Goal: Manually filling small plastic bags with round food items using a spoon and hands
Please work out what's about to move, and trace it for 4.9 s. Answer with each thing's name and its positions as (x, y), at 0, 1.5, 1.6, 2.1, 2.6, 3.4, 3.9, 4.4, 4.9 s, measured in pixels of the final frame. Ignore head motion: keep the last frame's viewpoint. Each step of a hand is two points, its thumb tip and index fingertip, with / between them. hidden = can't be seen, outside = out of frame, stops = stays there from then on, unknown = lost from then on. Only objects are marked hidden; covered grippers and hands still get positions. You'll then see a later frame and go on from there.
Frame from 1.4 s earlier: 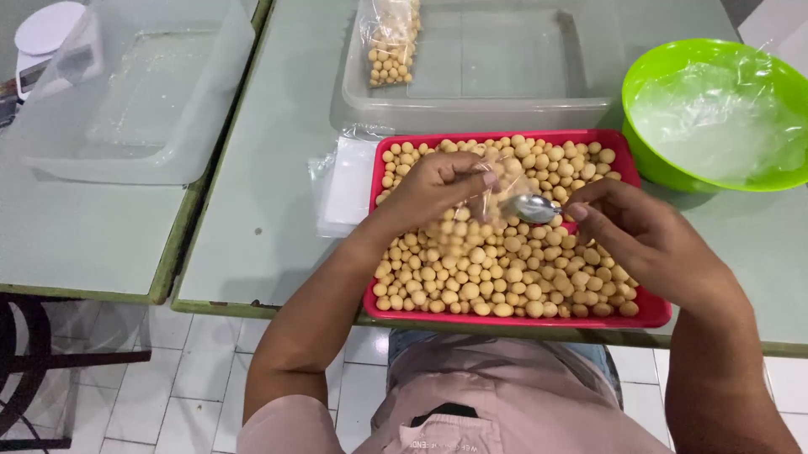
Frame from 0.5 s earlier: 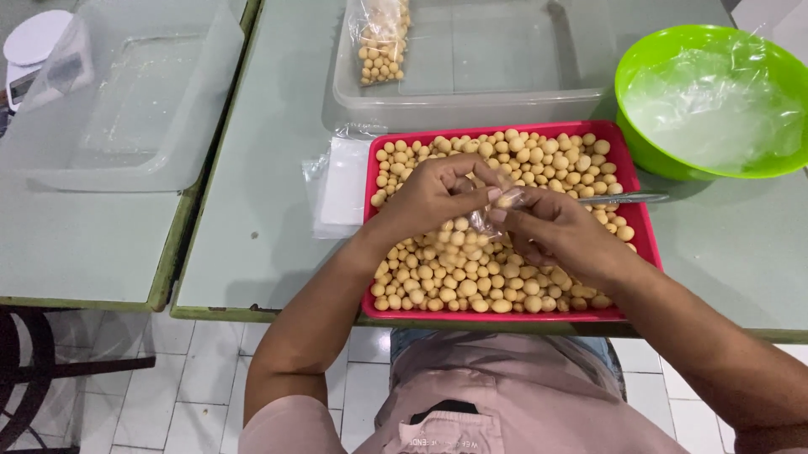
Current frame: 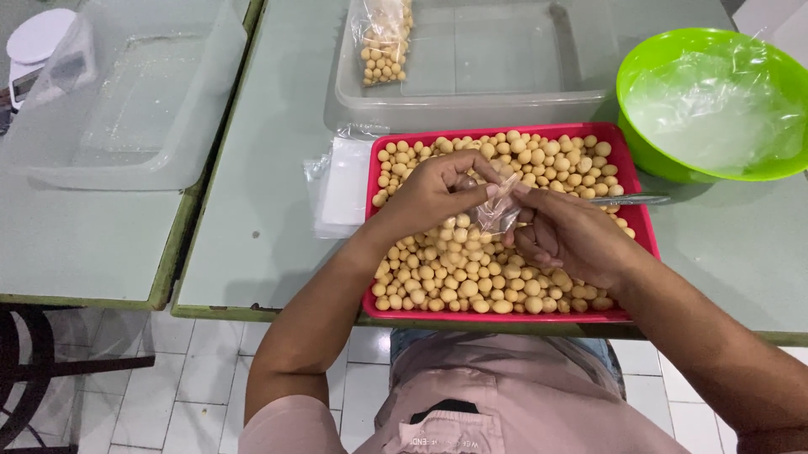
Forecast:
small clear plastic snack bag: (480, 217) (487, 172) (489, 176) (494, 180) (493, 171) (493, 170) (466, 54) (375, 57) (371, 62)
left hand: (499, 190)/(508, 178) (478, 152)/(487, 141) (481, 149)/(489, 140) (473, 158)/(492, 147) (485, 178)/(487, 148) (488, 195)/(472, 105) (392, 116)/(363, 95) (470, 185)/(464, 141) (469, 186)/(464, 142)
right hand: (516, 191)/(508, 214) (521, 146)/(507, 139) (518, 147)/(500, 133) (524, 160)/(514, 144) (535, 167)/(522, 150) (531, 149)/(517, 130) (485, 9)/(485, 11) (372, 33)/(374, 39) (370, 31)/(376, 33)

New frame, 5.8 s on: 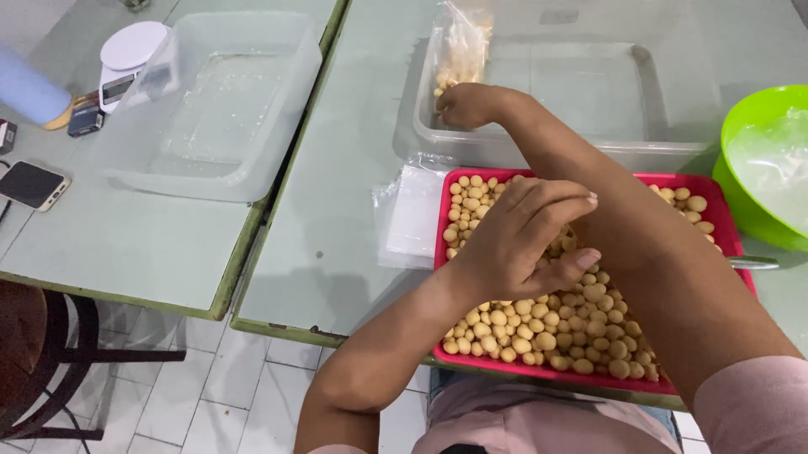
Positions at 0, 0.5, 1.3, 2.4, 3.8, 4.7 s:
left hand: (592, 261)/(597, 202) (588, 250)/(593, 206) (584, 241)/(588, 204) (609, 306)/(597, 270) (620, 264)/(632, 226) (618, 263)/(630, 227)
right hand: (445, 117)/(438, 112) (454, 116)/(441, 119) (463, 88)/(450, 83) (414, 228)/(433, 199) (795, 178)/(800, 154) outside

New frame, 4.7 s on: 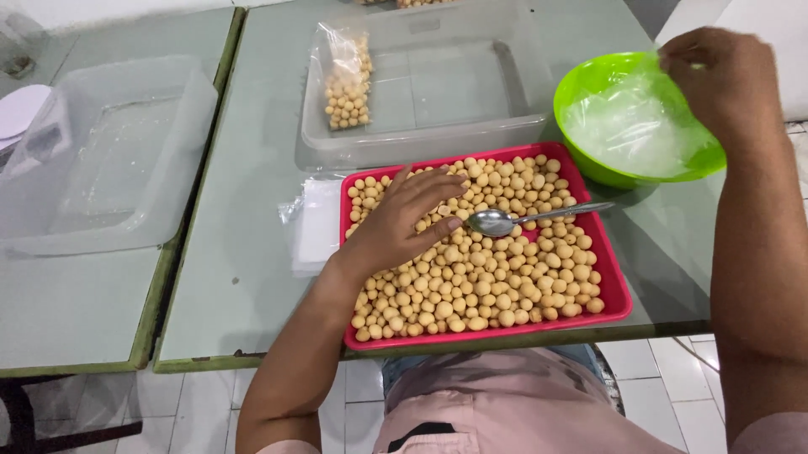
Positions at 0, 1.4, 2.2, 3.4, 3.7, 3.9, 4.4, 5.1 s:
small clear plastic snack bag: (669, 95) (470, 205) (440, 215) (447, 200) (442, 203) (440, 204) (432, 187) (443, 184)
left hand: (456, 224)/(468, 193) (440, 209)/(435, 163) (433, 191)/(440, 183) (435, 193)/(447, 188) (434, 199)/(446, 186) (429, 196)/(439, 183) (457, 216)/(428, 152) (448, 208)/(426, 151)
right hand: (668, 61)/(662, 56) (472, 191)/(464, 177) (460, 197)/(459, 142) (475, 174)/(491, 171) (467, 189)/(479, 186) (464, 195)/(463, 184) (476, 162)/(448, 172) (566, 172)/(550, 190)

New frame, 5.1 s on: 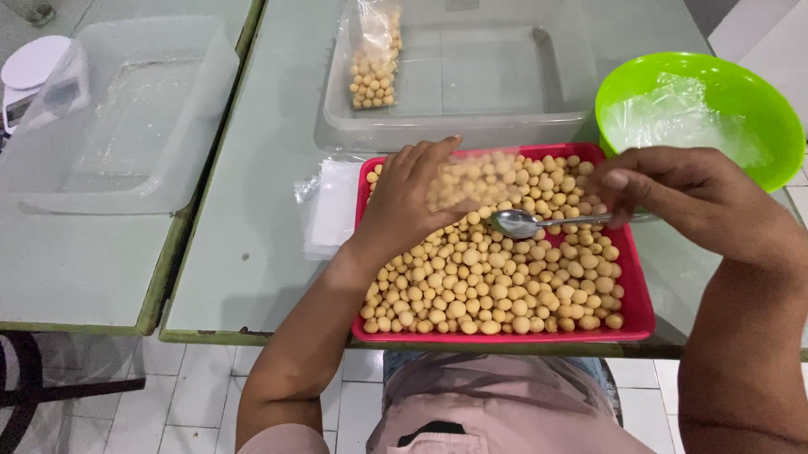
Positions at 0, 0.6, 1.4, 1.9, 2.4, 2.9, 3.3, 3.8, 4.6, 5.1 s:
metal spoon: (566, 221) (565, 220) (434, 246) (529, 213) (606, 212) (617, 197) (618, 199) (568, 201) (588, 186) (627, 130)
small clear plastic snack bag: (473, 180) (469, 182) (357, 110) (392, 124) (446, 158) (442, 162) (441, 164) (440, 162) (462, 177) (470, 182)
left hand: (477, 206)/(460, 142) (480, 217)/(454, 138) (396, 147)/(345, 113) (422, 159)/(373, 122) (462, 199)/(433, 140) (459, 204)/(435, 142) (455, 208)/(439, 140) (452, 189)/(437, 140) (476, 219)/(452, 149) (482, 224)/(460, 155)
right hand: (614, 181)/(591, 198) (583, 222)/(578, 211) (485, 251)/(423, 244) (575, 221)/(522, 212) (657, 226)/(649, 212) (662, 167)/(650, 168) (657, 166)/(662, 168) (599, 184)/(598, 185) (644, 168)/(649, 171) (715, 83)/(724, 89)

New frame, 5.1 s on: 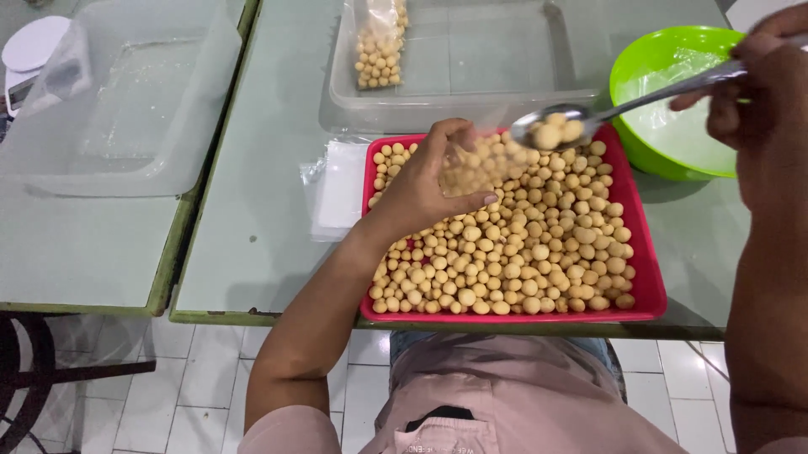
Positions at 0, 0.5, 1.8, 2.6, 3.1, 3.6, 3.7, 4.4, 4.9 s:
metal spoon: (644, 101) hidden (574, 161) (632, 77) (653, 107) (545, 178) (543, 178) (582, 157) (583, 157)
small clear plastic snack bag: (480, 158) (464, 146) (453, 140) (467, 150) (457, 149) (452, 147) stops
left hand: (492, 200)/(469, 131) (480, 181)/(468, 130) (475, 171)/(454, 119) (485, 184)/(463, 132) (479, 177)/(459, 127) (475, 169)/(452, 121) (474, 168)/(451, 120) (467, 159)/(437, 108) (470, 163)/(440, 110)

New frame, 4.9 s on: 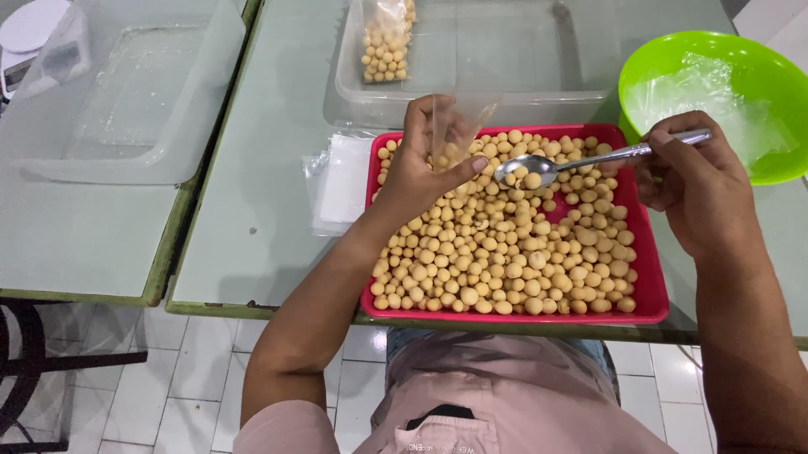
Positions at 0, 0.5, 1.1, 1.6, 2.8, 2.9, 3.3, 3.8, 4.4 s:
metal spoon: (593, 159) (645, 72) (653, 125) (552, 178) (607, 138) (609, 138) (630, 123) (613, 43) (633, 165)
small clear plastic snack bag: (460, 139) (475, 147) (463, 152) (458, 142) (455, 139) (456, 140) (462, 144) (474, 146) (456, 144)
left hand: (481, 161)/(452, 105) (494, 181)/(471, 122) (485, 168)/(467, 115) (481, 161)/(459, 110) (481, 157)/(455, 105) (481, 157)/(455, 105) (486, 165)/(462, 114) (495, 180)/(475, 135) (480, 156)/(459, 111)
right hand: (656, 138)/(661, 142) (779, 8)/(772, 44) (723, 80)/(708, 97) (572, 161)/(568, 164) (669, 120)/(675, 126) (670, 120)/(675, 125) (710, 102)/(716, 101) outside/(669, 31) (669, 122)/(670, 130)

